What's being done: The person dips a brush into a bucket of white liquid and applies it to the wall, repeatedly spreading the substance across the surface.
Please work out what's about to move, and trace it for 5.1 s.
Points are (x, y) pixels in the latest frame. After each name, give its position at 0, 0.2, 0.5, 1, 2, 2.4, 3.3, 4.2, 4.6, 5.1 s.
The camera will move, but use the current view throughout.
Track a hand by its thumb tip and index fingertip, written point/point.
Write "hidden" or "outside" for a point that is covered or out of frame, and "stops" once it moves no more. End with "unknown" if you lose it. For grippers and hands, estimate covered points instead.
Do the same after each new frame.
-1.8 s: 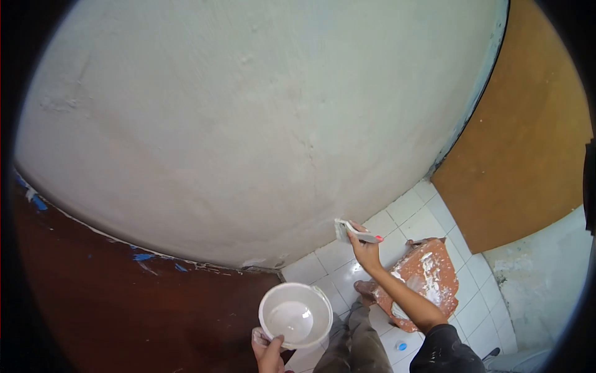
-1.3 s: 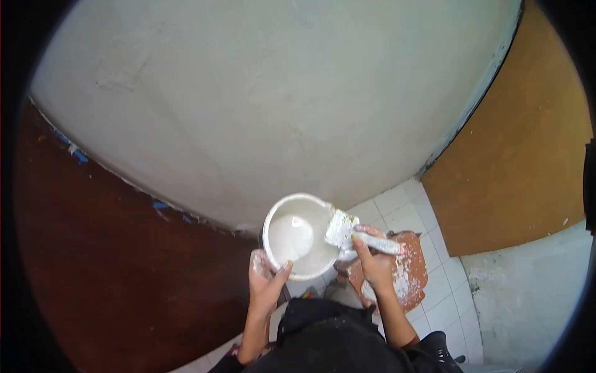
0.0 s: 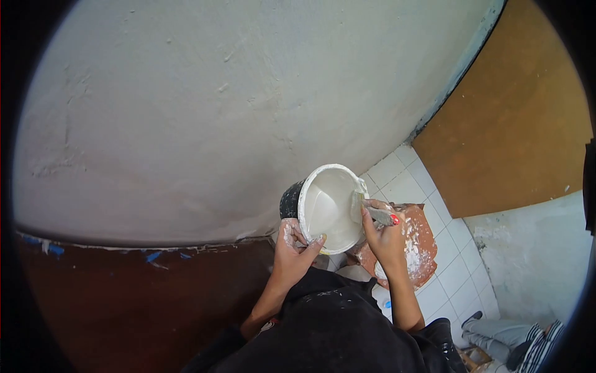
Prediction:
paint-covered brush with red tip: (369, 211) (363, 206) (363, 207) (400, 173) (414, 16) (377, 120) (392, 65) (377, 20) (346, 136) (336, 124)
small paint bucket: (326, 209) (322, 204) (325, 200) (326, 208) (327, 231) (324, 236) (312, 229) (297, 227) (288, 244) (285, 245)
left hand: (323, 237)/(304, 231) (317, 230)/(300, 224) (314, 224)/(300, 218) (310, 225)/(297, 223) (314, 251)/(302, 247) (313, 254)/(300, 251) (295, 246)/(285, 240) (276, 245)/(267, 236) (268, 259)/(260, 252) (267, 260)/(258, 255)
right hand: (364, 213)/(367, 204) (360, 208)/(363, 200) (359, 208)/(363, 199) (403, 170)/(404, 168) (421, 15)/(419, 6) (381, 115)/(380, 108) (397, 56)/(392, 52) (394, 13)/(383, 4) (353, 129)/(351, 127) (345, 122)/(346, 110)

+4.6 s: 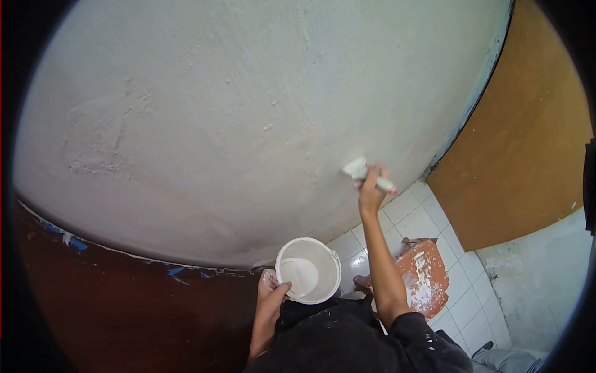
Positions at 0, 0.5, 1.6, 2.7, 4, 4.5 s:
paint-covered brush with red tip: (366, 174) (358, 163) (350, 207) (360, 176) (345, 227) (399, 151)
small paint bucket: (308, 270) (305, 271) (305, 272) (323, 306) (310, 319) (315, 306)
left hand: (289, 283)/(282, 276) (288, 285)/(279, 279) (285, 285)/(278, 282) (309, 325)/(303, 320) (297, 337)/(292, 330) (297, 324)/(290, 316)
right hand: (372, 168)/(370, 166) (366, 161)/(367, 151) (351, 203)/(356, 198) (365, 175)/(368, 159) (345, 224)/(350, 219) (406, 147)/(408, 137)

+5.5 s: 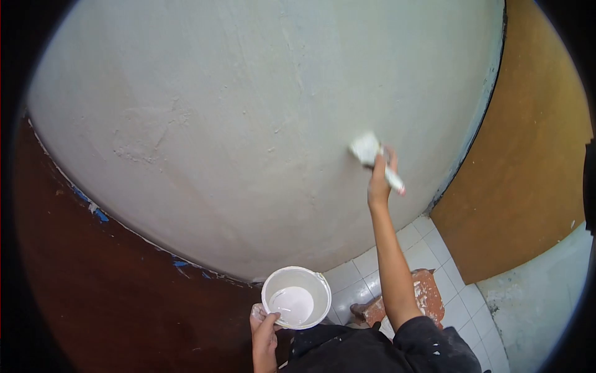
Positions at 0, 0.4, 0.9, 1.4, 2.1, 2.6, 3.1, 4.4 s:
paint-covered brush with red tip: (375, 159) (354, 178) (352, 194) (330, 75) (359, 73) (367, 132) outside hidden
small paint bucket: (296, 297) (291, 296) (286, 298) (279, 290) (273, 291) (293, 301) (313, 302) hidden
left hand: (278, 312)/(271, 306) (271, 309)/(265, 303) (268, 311)/(261, 305) (261, 303)/(255, 298) (254, 305)/(249, 297) (276, 314)/(270, 307) (294, 316)/(288, 311) unknown
right hand: (379, 154)/(383, 145) (354, 172)/(360, 163) (355, 188)/(359, 180) (331, 65)/(334, 56) (348, 74)/(355, 53) (372, 137)/(360, 124) outside unknown

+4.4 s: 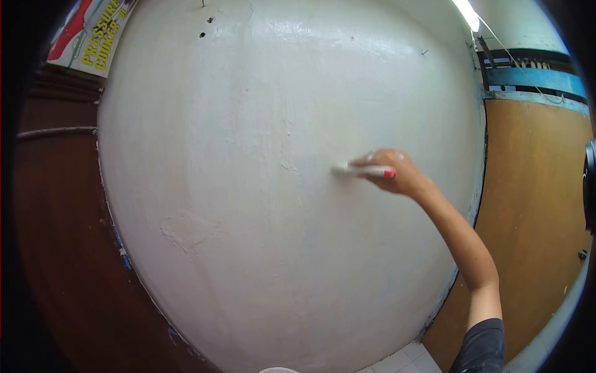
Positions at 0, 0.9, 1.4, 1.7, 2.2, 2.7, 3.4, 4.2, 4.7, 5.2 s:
paint-covered brush with red tip: hidden hidden (357, 280) (363, 243) (350, 321) (350, 314) (354, 307) (355, 303) (345, 338) (344, 304)

